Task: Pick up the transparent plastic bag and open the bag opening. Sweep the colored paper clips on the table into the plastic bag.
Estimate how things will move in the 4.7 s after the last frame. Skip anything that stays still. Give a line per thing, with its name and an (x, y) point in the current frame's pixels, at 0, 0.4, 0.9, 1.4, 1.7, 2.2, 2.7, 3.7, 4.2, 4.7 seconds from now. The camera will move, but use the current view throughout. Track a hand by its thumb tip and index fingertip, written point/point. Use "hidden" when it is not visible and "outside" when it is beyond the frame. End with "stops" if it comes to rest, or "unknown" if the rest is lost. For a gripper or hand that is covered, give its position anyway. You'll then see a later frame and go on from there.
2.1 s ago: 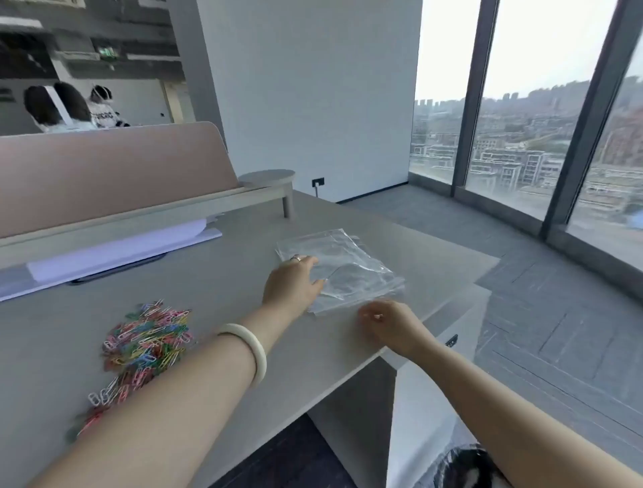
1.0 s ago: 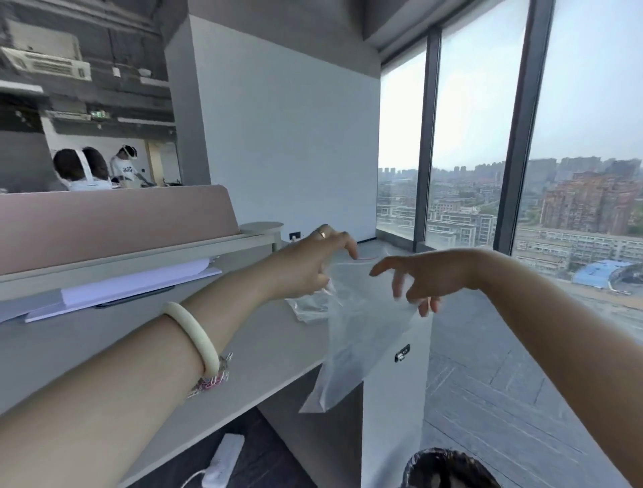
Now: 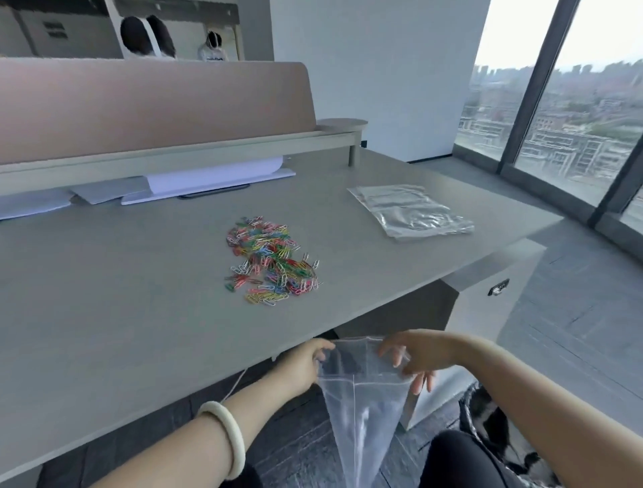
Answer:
transparent plastic bag: (364, 402) (371, 415) (324, 409) (314, 397) (328, 414) (317, 416) (316, 414) (316, 411) (317, 413) (322, 401)
pile of colored paper clips: (269, 262) (269, 262) (268, 262) (269, 257) (258, 256) (244, 258) (250, 261) (246, 259) (244, 259) (259, 250)
left hand: (315, 360)/(332, 350) (333, 388)/(340, 360) (258, 257)/(270, 250) (300, 273)/(324, 273) (296, 300)/(327, 306) (300, 307)/(331, 312) (285, 341)/(305, 307) (273, 318)/(300, 302) (302, 313)/(329, 295) (279, 276)/(285, 256)
right hand: (407, 367)/(376, 346) (398, 365)/(375, 313) (318, 354)/(367, 391) (301, 370)/(342, 344) (362, 360)/(356, 356) (348, 359)/(344, 359) (347, 356)/(343, 356) (347, 355)/(344, 354) (347, 354)/(343, 353) (352, 355)/(349, 355)

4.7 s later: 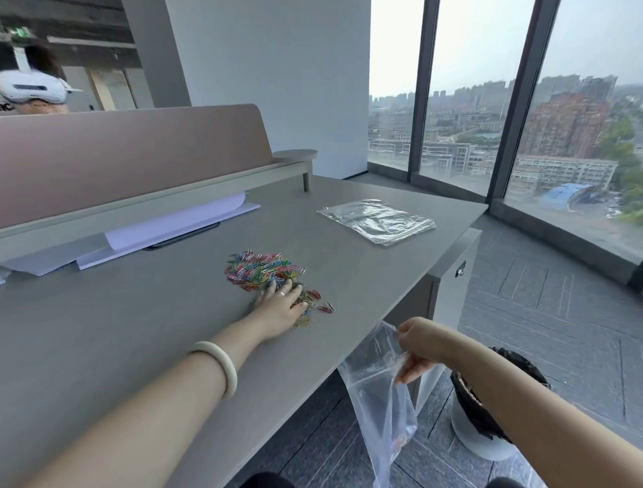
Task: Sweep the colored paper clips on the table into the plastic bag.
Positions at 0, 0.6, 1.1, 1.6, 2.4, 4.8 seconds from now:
pile of colored paper clips: (271, 280) (291, 282) (279, 278) (282, 280) (278, 281) (272, 280)
left hand: (304, 297)/(299, 279) (366, 283)/(371, 272) (362, 323)/(390, 326) (344, 297)/(345, 279) (333, 320)/(350, 305) (364, 345)/(371, 319)

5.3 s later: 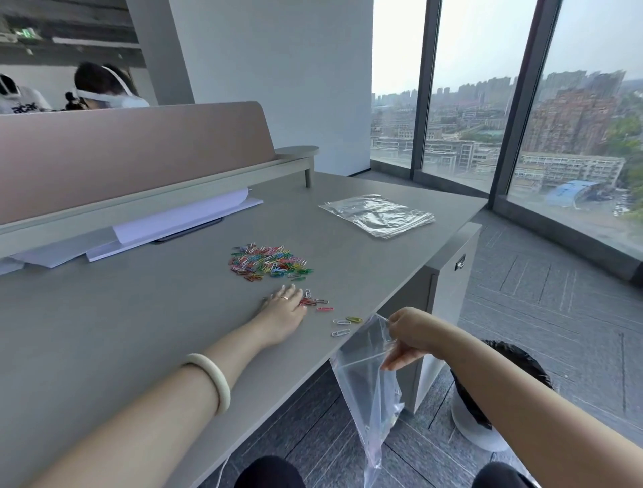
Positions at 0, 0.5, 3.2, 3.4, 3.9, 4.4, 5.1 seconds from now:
transparent plastic bag: (369, 390) (368, 390) (367, 383) (370, 370) (375, 368) (373, 378) (369, 383)
pile of colored paper clips: (274, 268) (274, 268) (273, 262) (271, 263) (278, 267) (302, 287) (314, 315)
right hand: (389, 336)/(383, 341) (387, 339)/(372, 342) (388, 341)/(376, 343) (390, 340)/(388, 336) (405, 333)/(403, 322) (391, 348)/(393, 339) (394, 349)/(386, 349)

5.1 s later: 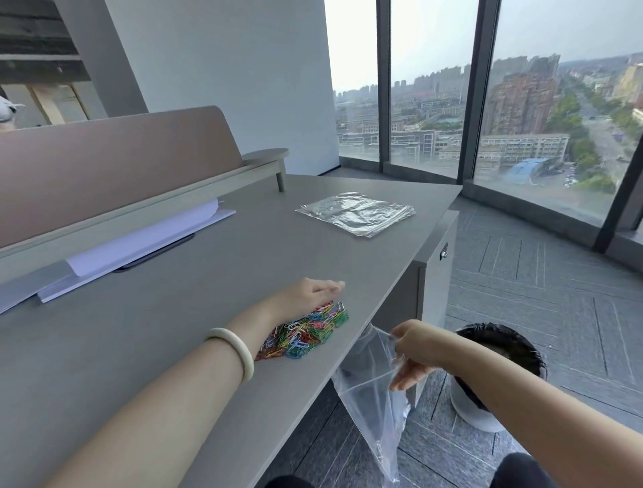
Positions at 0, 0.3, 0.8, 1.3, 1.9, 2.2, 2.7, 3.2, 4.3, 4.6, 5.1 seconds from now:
transparent plastic bag: (374, 394) (374, 400) (374, 408) (365, 413) (369, 418) (370, 421) (370, 414) (372, 420) (365, 422) stops
pile of colored paper clips: (306, 330) (308, 343) (327, 336) (324, 337) (322, 334) (298, 328) (302, 319) (309, 327) (294, 331) (294, 327) (308, 327)
left hand: (341, 290)/(347, 285) (343, 325)/(359, 319) (330, 327)/(345, 312) (332, 325)/(352, 314) (318, 337)/(339, 317) (337, 361)/(353, 333) (342, 334)/(356, 314) (313, 350)/(328, 323) (326, 370)/(335, 335) (339, 352)/(349, 320) (330, 335)/(349, 310)
right hand: (394, 354)/(386, 355) (392, 356)/(383, 356) (392, 359)/(384, 358) (383, 356)/(375, 360) (381, 352)/(380, 369) (387, 353)/(382, 368) (389, 347)/(383, 358) (387, 355)/(382, 362) (384, 354)/(375, 368) (385, 351)/(383, 370) (389, 353)/(383, 364)

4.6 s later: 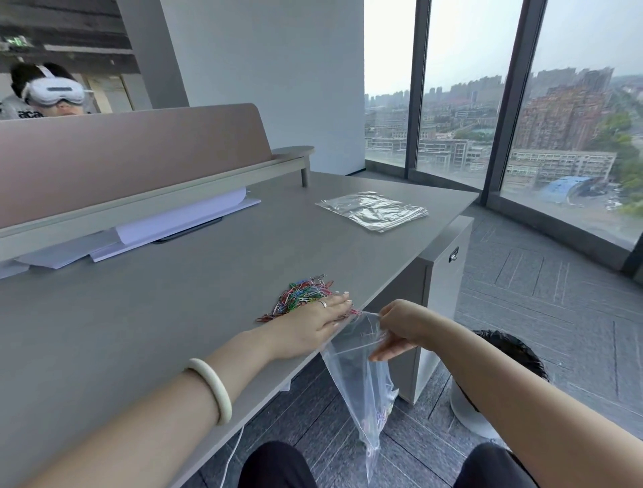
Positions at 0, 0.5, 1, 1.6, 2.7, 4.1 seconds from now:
pile of colored paper clips: (303, 297) (315, 297) (303, 299) (317, 303) (302, 297) (319, 301)
left hand: (340, 321)/(352, 297) (333, 305)/(353, 288) (342, 329)/(344, 298) (327, 302)/(347, 287) (347, 318)/(364, 302) (329, 303)/(349, 293)
right hand: (381, 327)/(377, 341) (384, 329)/(378, 337) (382, 328)/(379, 339) (388, 330)/(377, 336) (383, 332)/(379, 343) (385, 331)/(383, 329)

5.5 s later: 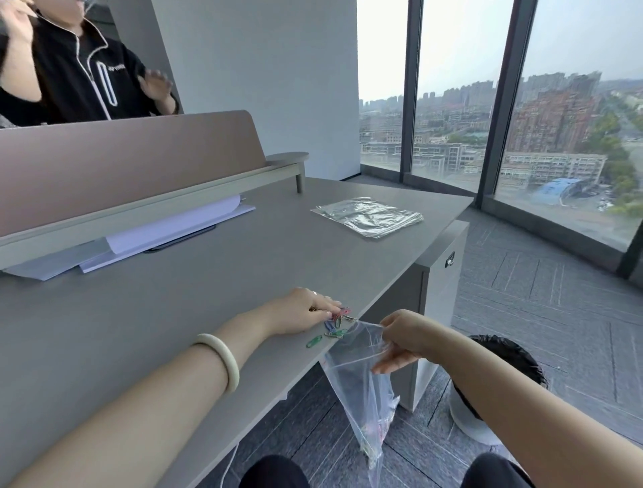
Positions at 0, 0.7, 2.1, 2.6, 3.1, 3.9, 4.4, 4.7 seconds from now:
transparent plastic bag: (362, 390) (359, 396) (362, 396) (358, 400) stops
pile of colored paper clips: (335, 322) (289, 309) (331, 322) (314, 318) (329, 321) (321, 322) (305, 315) (297, 314)
left hand: (328, 314)/(342, 309) (346, 325)/(363, 322) (322, 315)/(337, 300) (327, 318)/(350, 314) (326, 315)/(342, 303) (301, 332)/(308, 301) (340, 320)/(333, 294) (328, 320)/(351, 301)
right hand: (380, 345)/(371, 344) (377, 345)/(370, 347) (366, 368)/(380, 381) (372, 368)/(364, 358) (368, 357)/(360, 350) (366, 347)/(364, 342) (366, 350)/(358, 336) (367, 349)/(367, 344)

